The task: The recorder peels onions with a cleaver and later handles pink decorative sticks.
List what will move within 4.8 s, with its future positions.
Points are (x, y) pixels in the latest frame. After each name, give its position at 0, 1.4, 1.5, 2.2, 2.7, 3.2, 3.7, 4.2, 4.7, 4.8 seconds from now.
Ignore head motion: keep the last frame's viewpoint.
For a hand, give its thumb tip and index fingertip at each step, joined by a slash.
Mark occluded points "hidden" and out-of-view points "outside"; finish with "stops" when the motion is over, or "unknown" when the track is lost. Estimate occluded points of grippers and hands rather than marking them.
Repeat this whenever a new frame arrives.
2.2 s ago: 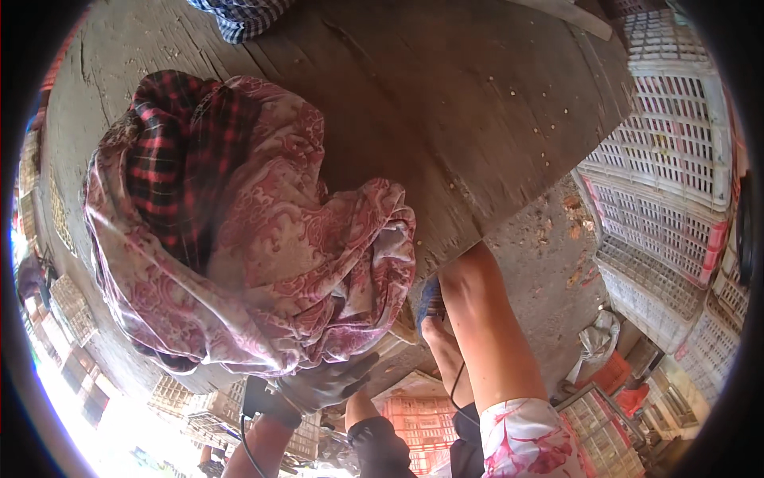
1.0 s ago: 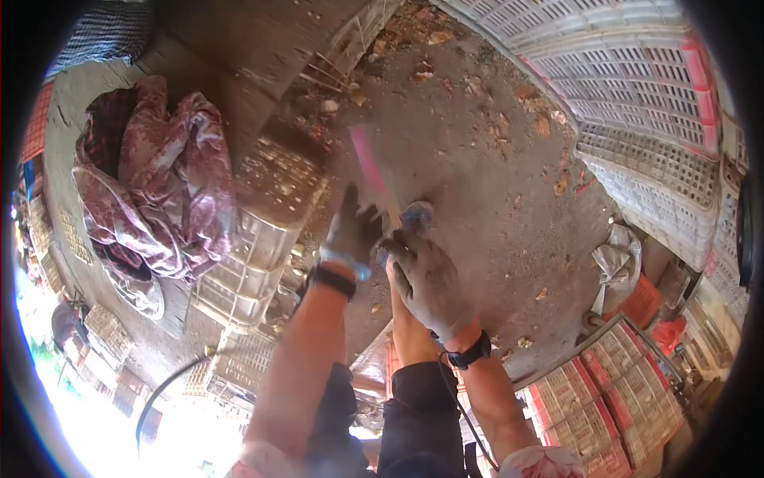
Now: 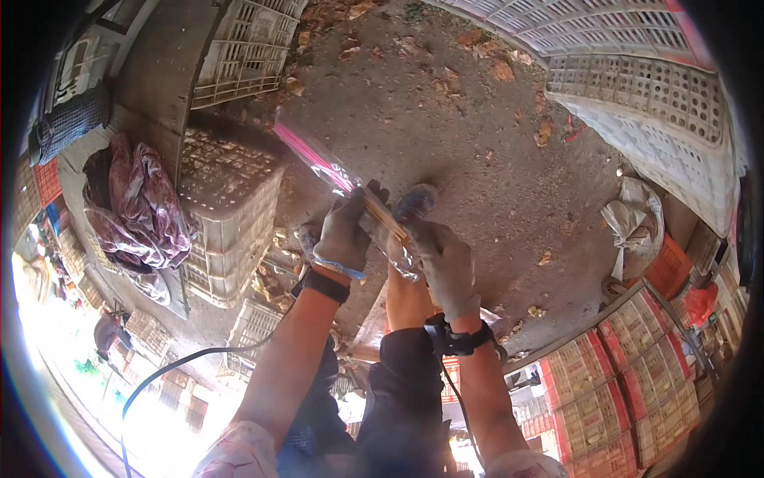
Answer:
clear packet of pink sticks: (344, 183) (339, 180) (339, 181) (343, 181) (339, 183) (340, 183) (350, 189) (315, 164) (265, 121) hidden
pair of pink incense sticks: hidden hidden hidden hidden hidden hidden hidden (372, 236) (428, 219) (420, 219)
left hand: (358, 194)/(370, 185) (344, 186)/(347, 175) (345, 187)/(347, 175) (342, 192)/(347, 180) (341, 186)/(345, 179) (344, 190)/(347, 185) (359, 201)/(359, 194) (332, 174)/(327, 170) (246, 95)/(247, 94) (238, 92)/(239, 90)
right hand: (422, 231)/(421, 228) (386, 242)/(384, 249) (386, 240)/(384, 246) (391, 243)/(390, 247) (386, 245)/(383, 250) (384, 245)/(382, 251) (381, 241)/(382, 245) (422, 311)/(420, 315) (438, 309)/(432, 307) (438, 304)/(431, 301)

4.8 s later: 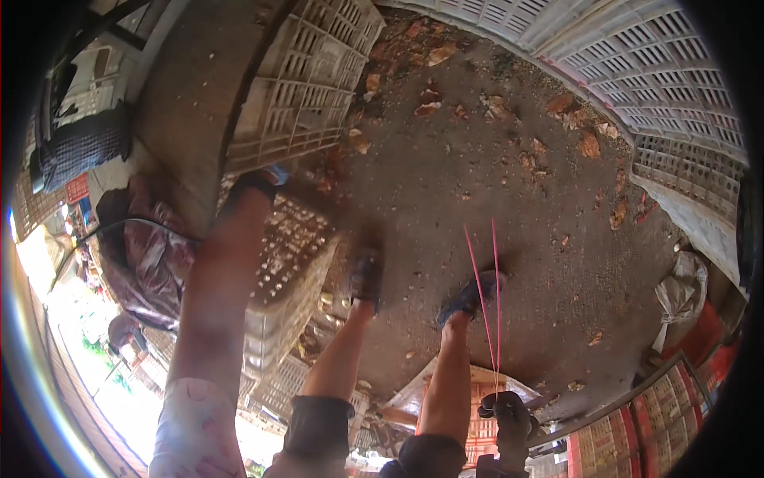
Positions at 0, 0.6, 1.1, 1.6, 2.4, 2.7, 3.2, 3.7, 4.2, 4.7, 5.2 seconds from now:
pair of pink incense sticks: (491, 311) (429, 270) (383, 306) outside hidden hidden hidden hidden outside outside outside
left hand: (288, 134)/(290, 131) (387, 284)/(427, 259) (374, 339)/(426, 311) outside/(539, 468) unknown
right hand: (496, 403)/(489, 400) (464, 387)/(471, 383) (400, 448)/(395, 437) outside outside unknown

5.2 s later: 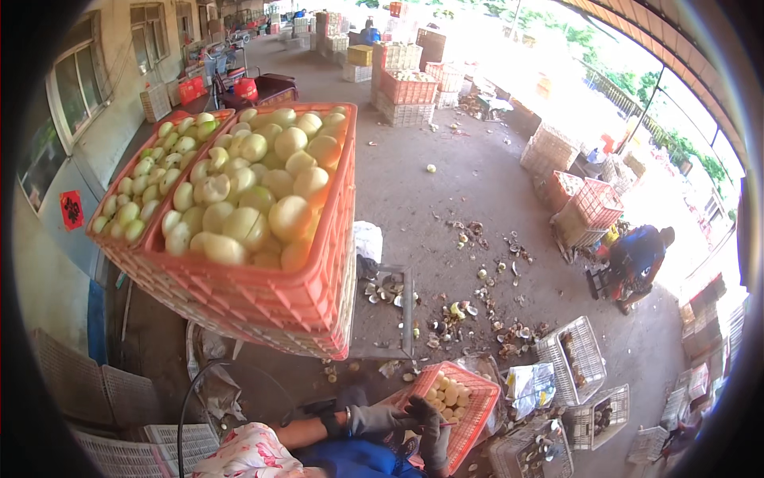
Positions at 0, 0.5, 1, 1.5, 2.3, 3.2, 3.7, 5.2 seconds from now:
pair of pink incense sticks: (382, 372) (401, 315) (405, 306) (439, 268) (475, 224) (433, 189) (390, 197) (392, 252)
left hand: (406, 430)/(424, 424) (391, 331)/(396, 334) (393, 320)/(396, 322) (473, 273)/(473, 276) (478, 232)/(479, 235) (436, 199)/(436, 196) (399, 200)/(402, 201) (397, 248)/(395, 251)
right hand: (434, 409)/(415, 402) (419, 335)/(425, 317) (441, 298)/(437, 294) (484, 251)/(474, 248) (531, 216)/(502, 220) (464, 194)/(454, 197) (411, 192)/(407, 201) (366, 264)/(365, 266)

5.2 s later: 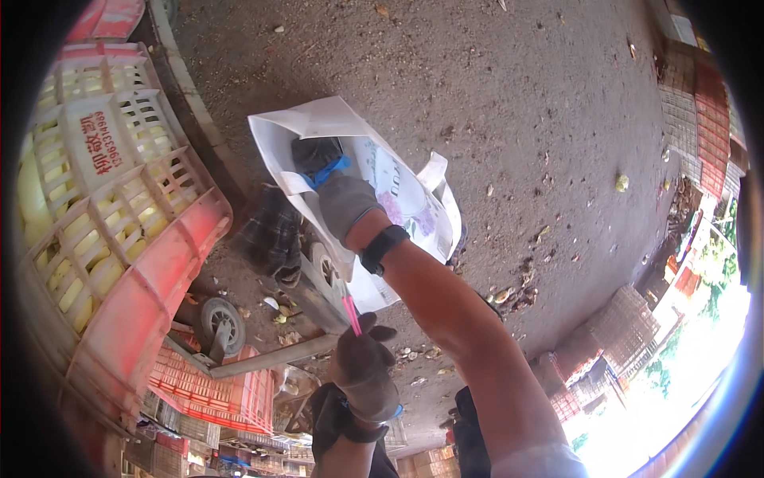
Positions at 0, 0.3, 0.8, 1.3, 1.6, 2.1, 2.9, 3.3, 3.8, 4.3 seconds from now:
pair of pink incense sticks: (353, 318) (349, 294) (290, 302) (267, 299) (263, 292) (279, 302) (311, 291) (338, 277) (336, 321) hidden
purple lighter: hidden hidden hidden hidden (334, 185) hidden hidden hidden (415, 220) hidden
white tote bag: (364, 197) (341, 197) (339, 209) (337, 212) (354, 208) (334, 209) (348, 209) (366, 196) (399, 225) (399, 225)
blue and black gloves: (322, 164) (348, 193) (373, 166) (373, 165) (320, 160) (346, 164) stops
left hand: (367, 338)/(364, 316) (346, 320)/(348, 303) (318, 323)/(319, 311) (293, 333)/(284, 307) (312, 333)/(280, 301) (291, 330)/(285, 311) (324, 325)/(322, 322) (360, 321)/(349, 306) (320, 361)/(319, 351) unknown
right hand: (324, 192)/(323, 189) (357, 228)/(355, 228) (306, 167)/(305, 157) (308, 170)/(312, 168) (330, 149)/(326, 127) (335, 234)/(333, 234) (334, 194)/(322, 181) (350, 184)/(337, 167) (405, 228)/(398, 224) unknown

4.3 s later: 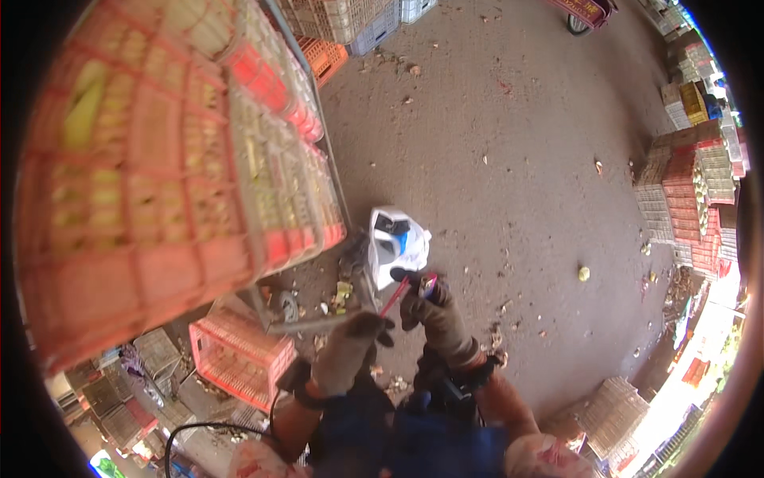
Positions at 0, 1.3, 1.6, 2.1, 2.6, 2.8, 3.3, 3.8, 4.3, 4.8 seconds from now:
pair of pink incense sticks: (393, 300) (446, 190) (466, 180) (482, 201) (512, 246) (536, 272) (546, 322) (551, 324) stops
purple lighter: (427, 287) (488, 157) (484, 165) (478, 192) (530, 236) (535, 281) (537, 331) stops
left hand: (377, 324)/(388, 327) (434, 215)/(440, 217) (462, 207)/(463, 216) (475, 227)/(476, 237) (503, 257)/(506, 271) (526, 278)/(528, 292) (538, 320)/(534, 329) (546, 321)/(540, 335) (546, 327)/(539, 339) (547, 321)/(541, 334)
right hand: (408, 298)/(398, 275) (531, 127)/(459, 160) (526, 124)/(456, 157) (506, 153)/(465, 174) (561, 206)/(520, 225) (561, 251)/(531, 265) (562, 311)/(538, 312) (576, 308)/(543, 308) (575, 310)/(543, 309) (568, 313)/(543, 309)

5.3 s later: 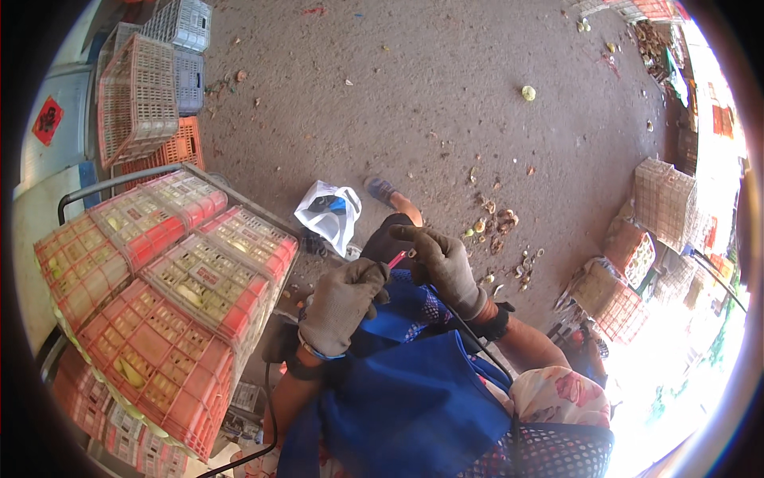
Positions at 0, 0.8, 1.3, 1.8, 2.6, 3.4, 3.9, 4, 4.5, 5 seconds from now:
pair of pink incense sticks: (394, 262) (415, 265) (422, 269) (422, 284) hidden (498, 277) (549, 253) (550, 256) (541, 274) (545, 284)
purple lighter: (412, 253) (428, 260) (436, 263) hidden hidden hidden (551, 255) (551, 257) (530, 273) (549, 283)
left hand: (380, 270)/(387, 276) (403, 268)/(404, 282) (412, 269)/(407, 287) (409, 290)/(409, 291) (380, 274)/(384, 262) (491, 298)/(484, 297) (540, 264)/(539, 268) (540, 266)/(542, 267) (530, 290)/(532, 292) (537, 292)/(538, 294)
right hand: (419, 230)/(397, 232) (436, 239)/(415, 237) (444, 240)/(423, 238) (423, 231)/(408, 222) (429, 241)/(414, 232) (524, 270)/(509, 267) (540, 257)/(547, 230) (558, 244)/(539, 234) (520, 278)/(523, 252) (556, 271)/(541, 254)

